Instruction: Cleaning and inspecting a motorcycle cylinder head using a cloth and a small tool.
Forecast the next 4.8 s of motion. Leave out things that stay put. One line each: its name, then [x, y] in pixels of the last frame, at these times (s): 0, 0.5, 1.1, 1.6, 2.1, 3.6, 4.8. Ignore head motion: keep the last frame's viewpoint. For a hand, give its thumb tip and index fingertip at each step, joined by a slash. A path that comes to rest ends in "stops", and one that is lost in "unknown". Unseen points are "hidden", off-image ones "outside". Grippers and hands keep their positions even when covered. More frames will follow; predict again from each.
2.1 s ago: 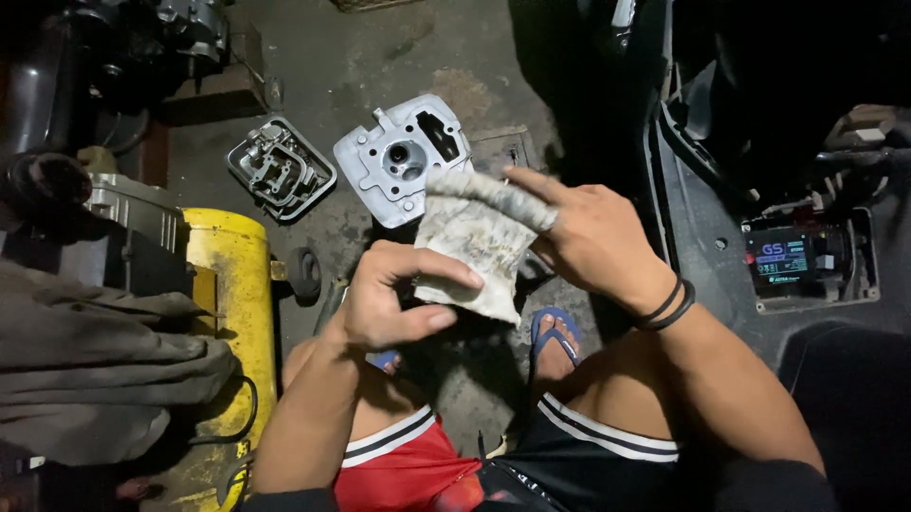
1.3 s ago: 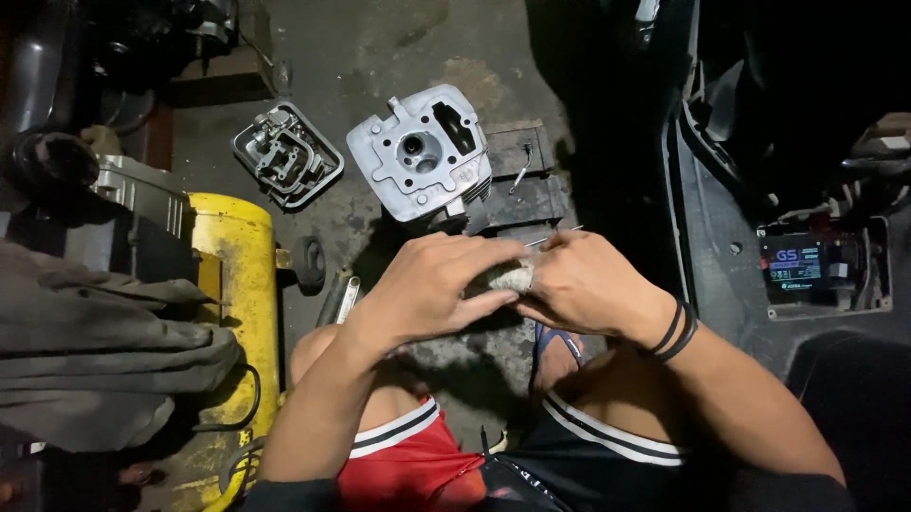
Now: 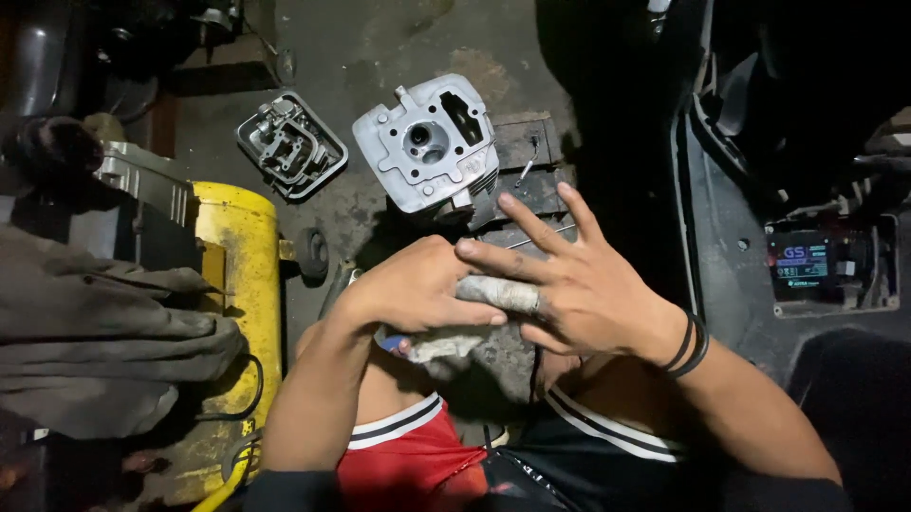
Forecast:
dirty white cloth: [487, 299] [504, 211] [522, 201] [498, 228] [490, 297] [508, 267] [466, 239]
left hand: [486, 320]/[487, 286] [458, 233]/[452, 168] [528, 256]/[535, 252] [503, 243]/[525, 233] [504, 264]/[507, 265] [501, 275]/[490, 248] [404, 134]/[382, 102]
right hand: [530, 325]/[522, 299] [537, 267]/[532, 203] [563, 270]/[521, 224] [538, 276]/[568, 280] [515, 332]/[548, 317] [499, 286]/[508, 272] [459, 255]/[466, 255]

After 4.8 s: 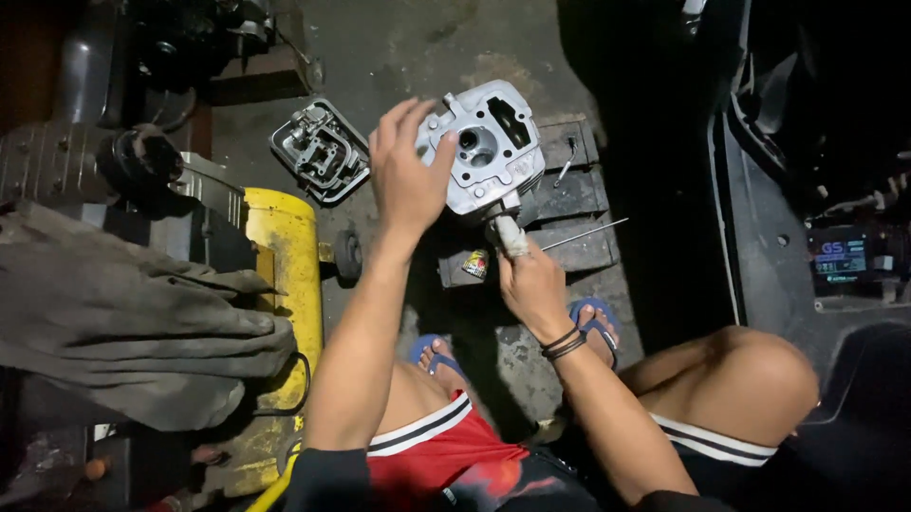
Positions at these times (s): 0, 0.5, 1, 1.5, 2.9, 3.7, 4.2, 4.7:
left hand: [456, 136]/[434, 104] [471, 132]/[456, 107] [458, 146]/[456, 106] [462, 150]/[457, 109] [471, 147]/[460, 102] [475, 147]/[469, 106] stops
right hand: [504, 252]/[509, 252] [486, 249]/[504, 265] [497, 266]/[511, 285] [479, 258]/[485, 280] [506, 228]/[520, 251] [547, 229]/[534, 261] [546, 241]/[536, 276] [539, 228]/[527, 264]

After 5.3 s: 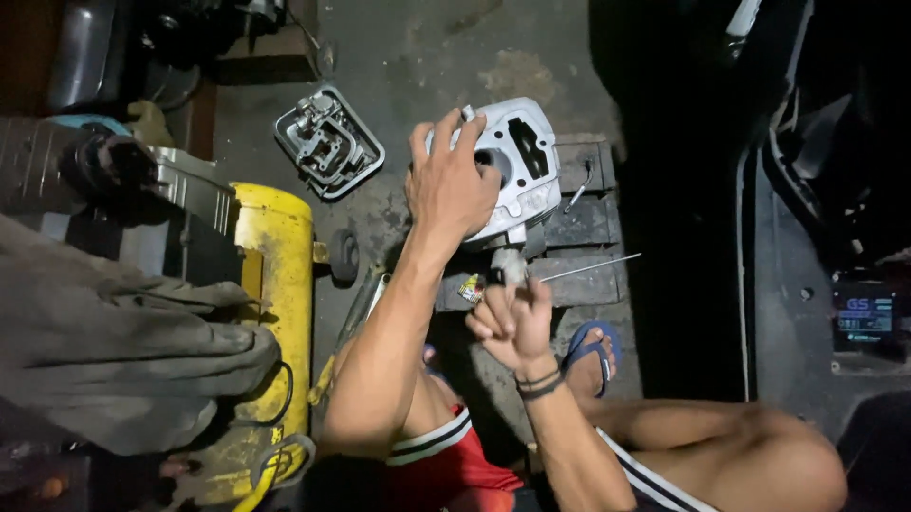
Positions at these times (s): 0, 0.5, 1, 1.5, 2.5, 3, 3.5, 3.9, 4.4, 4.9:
dirty white cloth: [510, 266] [511, 259] [508, 260] [510, 260] [518, 253] [530, 234] [573, 202] [575, 199] [563, 197] [570, 207]
silver motorcycle cylinder head: [503, 169] [504, 168] [501, 171] [503, 170] [496, 177] [512, 160] [543, 139] [545, 137] [538, 142] [539, 132]
left hand: [479, 170]/[479, 122] [482, 166]/[481, 123] [479, 170]/[479, 123] [485, 166]/[482, 124] [467, 196]/[423, 106] [512, 223]/[473, 124] [567, 189]/[532, 112] [564, 176]/[527, 105] [552, 182]/[524, 110] [551, 179]/[513, 104]
right hand: [546, 274]/[524, 315] [520, 266]/[508, 313] [476, 283]/[483, 301] [490, 278]/[505, 300] [505, 278]/[521, 293] [518, 261]/[537, 280] [557, 234]/[582, 256] [558, 236]/[581, 244] [540, 235]/[566, 236] [556, 252]/[576, 248]

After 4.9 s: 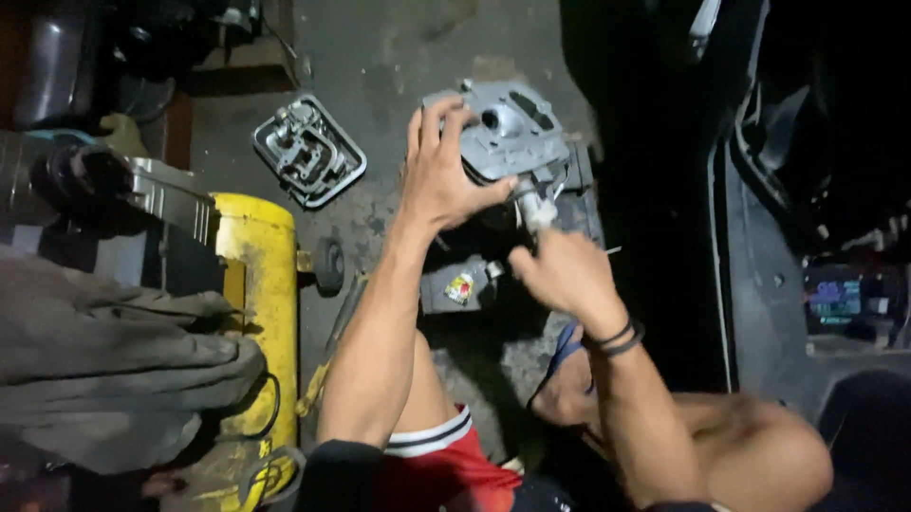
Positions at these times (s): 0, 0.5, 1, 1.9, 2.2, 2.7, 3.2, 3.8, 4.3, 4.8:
dirty white cloth: [537, 212] [534, 195] [536, 200] [546, 207] [549, 205] [557, 213] [549, 210] [546, 225] [532, 230] [512, 235]
silver motorcycle cylinder head: [500, 141] [497, 149] [506, 147] [511, 147] [515, 144] [525, 142] [520, 142] [513, 144] [512, 155] [487, 162]
left hand: [516, 185]/[475, 115] [518, 176]/[475, 118] [529, 185]/[491, 122] [545, 183]/[505, 121] [545, 182]/[506, 119] [549, 181]/[511, 117] [546, 183]/[506, 119] [538, 198]/[499, 131] [522, 217]/[488, 152] [491, 229]/[453, 167]
right hand: [526, 256]/[545, 251] [518, 237]/[545, 239] [518, 236]/[542, 233] [557, 232]/[567, 250] [561, 231]/[571, 245] [573, 245]/[583, 261] [539, 242]/[554, 249] [524, 250]/[544, 287] [549, 242]/[550, 269] [535, 237]/[536, 269]

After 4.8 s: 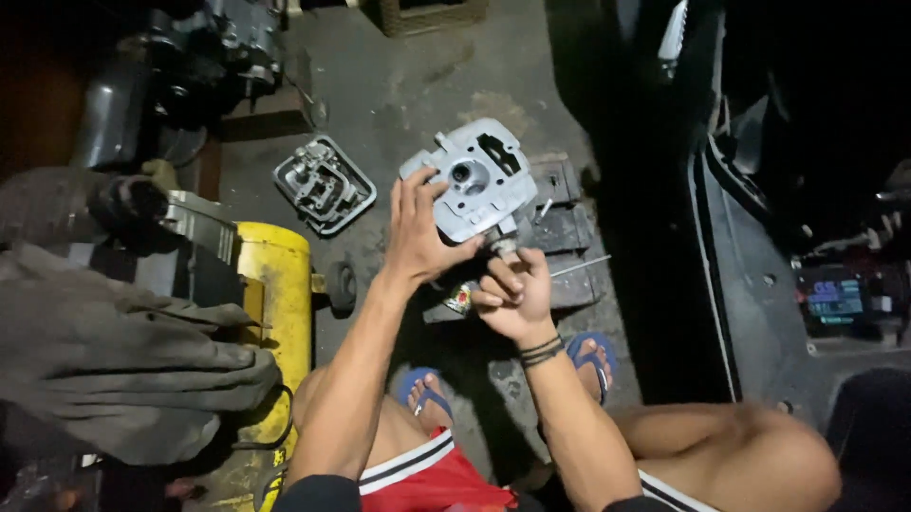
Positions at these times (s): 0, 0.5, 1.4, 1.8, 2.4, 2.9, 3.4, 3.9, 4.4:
dirty white cloth: [504, 247] [503, 262] [463, 298] [462, 297] [465, 288] [464, 275] [468, 292] [471, 287] [464, 274]
silver motorcycle cylinder head: [474, 181] [475, 206] [438, 231] [437, 229] [442, 223] [440, 217] stops
left hand: [484, 242]/[445, 188] [548, 181]/[518, 122] [448, 228]/[418, 190] [449, 227]/[419, 188] [452, 213]/[424, 176] [452, 219]/[423, 181] [452, 219]/[423, 184] [449, 213]/[423, 175] [447, 211]/[420, 173]
right hand: [526, 248]/[528, 278] [522, 254]/[516, 285] [487, 294]/[492, 325] [489, 293]/[491, 325] [495, 282]/[464, 281] [503, 268]/[499, 304] [513, 275]/[496, 323] [510, 275]/[478, 306] [514, 259]/[493, 307]

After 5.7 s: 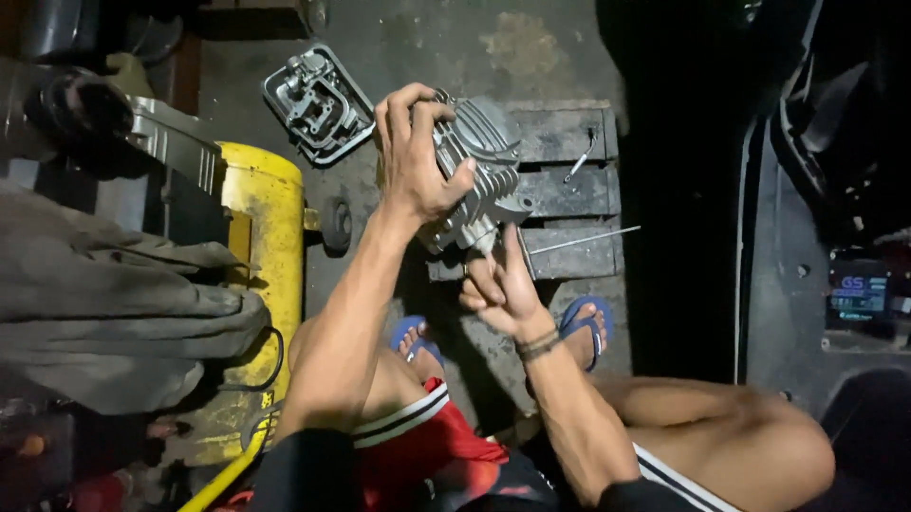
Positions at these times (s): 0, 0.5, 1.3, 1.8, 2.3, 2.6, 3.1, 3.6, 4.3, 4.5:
dirty white cloth: [483, 240] [488, 253] [489, 245] [493, 248] [487, 244] [489, 245] [515, 251] [641, 304] [606, 260] [588, 264]
silver motorcycle cylinder head: [471, 165] [468, 170] [467, 165] [471, 165] [472, 167] [468, 170] [466, 178] [471, 186] [465, 171] [465, 171]
left hand: [481, 165]/[450, 120] [480, 170]/[450, 121] [480, 165]/[450, 116] [480, 158]/[451, 110] [478, 161]/[449, 112] [473, 163]/[444, 116] [472, 166]/[446, 117] [471, 163]/[441, 108] [485, 237]/[450, 127] [474, 212]/[454, 120]
right hand: [520, 224]/[496, 279] [533, 231]/[500, 280] [502, 238]/[500, 311] [490, 282]/[507, 279] [502, 267]/[509, 272] [506, 275]/[515, 283] [527, 290]/[543, 279] [664, 341]/[632, 319] [593, 282]/[603, 310] [585, 281]/[573, 292]

